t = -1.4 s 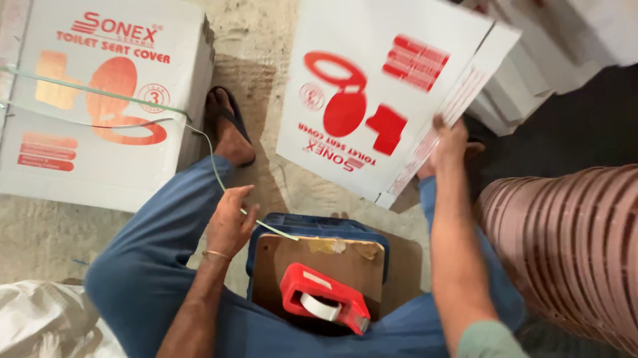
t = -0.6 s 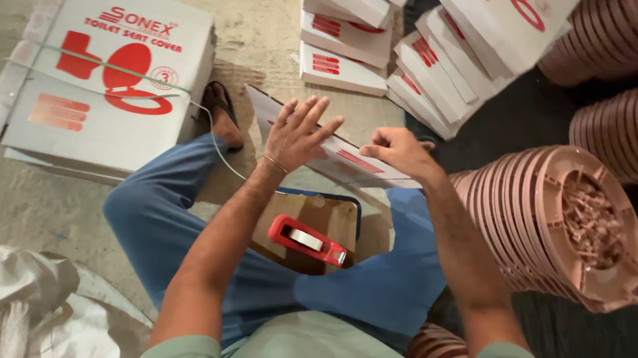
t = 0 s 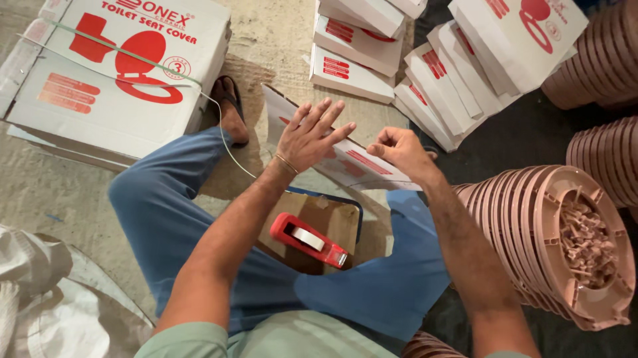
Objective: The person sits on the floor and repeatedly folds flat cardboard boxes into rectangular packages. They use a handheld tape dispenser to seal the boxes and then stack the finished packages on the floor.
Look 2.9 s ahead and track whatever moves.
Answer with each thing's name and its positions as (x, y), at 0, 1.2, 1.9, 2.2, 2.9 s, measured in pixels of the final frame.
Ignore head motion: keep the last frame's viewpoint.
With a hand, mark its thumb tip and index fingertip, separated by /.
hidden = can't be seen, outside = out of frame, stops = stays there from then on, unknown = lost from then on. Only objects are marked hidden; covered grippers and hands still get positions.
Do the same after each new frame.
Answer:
white Sonex cardboard box: (337, 149) (338, 162) (334, 159) (336, 154) (350, 161)
left hand: (335, 141)/(355, 121) (357, 176)/(358, 174) (320, 135)/(318, 129) (269, 112)/(273, 110) (295, 123)/(284, 116)
right hand: (369, 148)/(379, 150) (355, 142)/(374, 145) (349, 138)/(367, 141) (349, 126)/(369, 131) (432, 161)/(438, 161)

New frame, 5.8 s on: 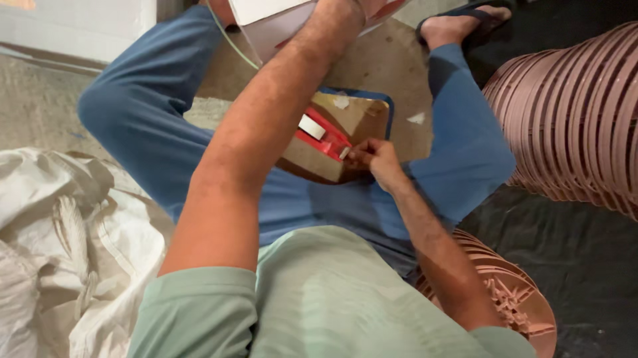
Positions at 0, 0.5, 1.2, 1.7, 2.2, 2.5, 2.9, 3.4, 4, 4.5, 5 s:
white Sonex cardboard box: hidden (338, 6) (343, 1) outside outside outside outside outside (356, 115) outside hidden
right hand: (353, 151)/(355, 153) outside (360, 134)/(356, 127) (360, 159)/(370, 164) (378, 120)/(381, 122) outside/(339, 5) outside (350, 81)/(365, 86) (359, 130)/(375, 102) (389, 136)/(401, 126) (381, 135)/(387, 128)

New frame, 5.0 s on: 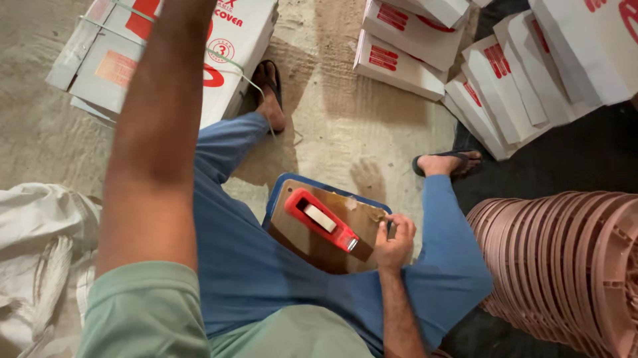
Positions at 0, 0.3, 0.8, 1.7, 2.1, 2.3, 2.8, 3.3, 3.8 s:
bundle of flat white Sonex boxes: (189, 60) (189, 60) (152, 72) (174, 71) (164, 59) (135, 56) (155, 58) (170, 66) (183, 59)
green plastic strap: (214, 55) (214, 55) (214, 55) (227, 50) (166, 40) (159, 38) (157, 52) (173, 54) (191, 56)
right hand: (383, 224)/(389, 218) (383, 222)/(385, 218) (395, 218)/(403, 212) (396, 214)/(402, 210) (392, 215)/(397, 211) (396, 213)/(401, 208) (402, 209)/(407, 205) stops

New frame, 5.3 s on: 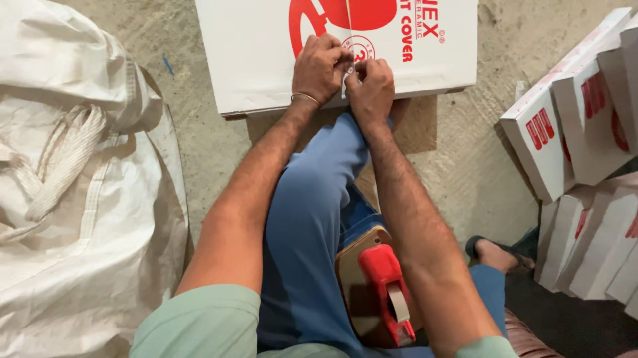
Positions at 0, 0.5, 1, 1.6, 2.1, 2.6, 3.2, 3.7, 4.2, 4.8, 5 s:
white Sonex cardboard box: hidden hidden hidden hidden hidden (331, 13) (563, 110) outside (489, 318) (489, 302) (510, 327)
green plastic strap: (347, 62) (354, 58) (365, 66) (354, 55) (323, 64) (420, 52) stops
left hand: (348, 65)/(348, 60) (349, 70)/(346, 66) (342, 81)/(345, 81) (344, 101)/(341, 98) (327, 87)/(317, 69) (281, 98)/(225, 68) (489, 110)/(515, 89) (543, 307)/(561, 325) (507, 309)/(551, 338) (505, 310)/(543, 332) (511, 319)/(549, 342)
right hand: (351, 72)/(358, 74) (354, 75)/(357, 71) (359, 69)/(350, 65) (348, 52)/(354, 57) (501, 204)/(489, 209) (452, 335)/(444, 334) outside outside (535, 355)/(515, 335) (513, 332)/(506, 322) (542, 343)/(527, 331)

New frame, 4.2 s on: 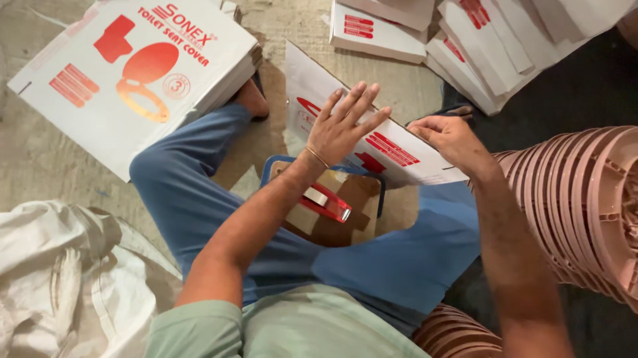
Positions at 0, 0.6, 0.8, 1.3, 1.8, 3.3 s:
white Sonex cardboard box: (364, 134) (358, 126) (358, 123) (359, 123) (366, 118) (352, 127)
left hand: (360, 117)/(389, 102) (355, 119)/(377, 104) (358, 119)/(378, 105) (360, 119)/(376, 108) (360, 119)/(378, 107) (282, 107)/(272, 93)
right hand: (416, 124)/(408, 127) (409, 127)/(408, 127) (412, 112)/(406, 116) (403, 128)/(398, 129) (412, 115)/(413, 113) (370, 94)/(390, 86)

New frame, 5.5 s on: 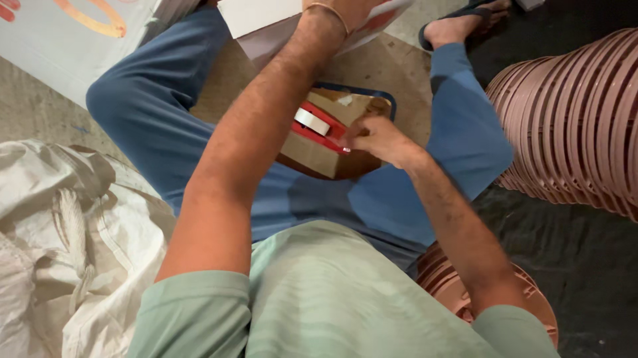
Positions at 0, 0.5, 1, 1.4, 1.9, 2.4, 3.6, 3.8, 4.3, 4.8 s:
white Sonex cardboard box: hidden hidden (336, 23) (320, 6) (303, 20) (306, 19) (339, 21) outside outside outside
right hand: (349, 145)/(349, 142) (376, 131)/(381, 130) outside/(405, 5) (369, 64)/(383, 72) (347, 153)/(350, 156) (372, 125)/(375, 125) (304, 41)/outside outside outside (354, 101)/(357, 95)

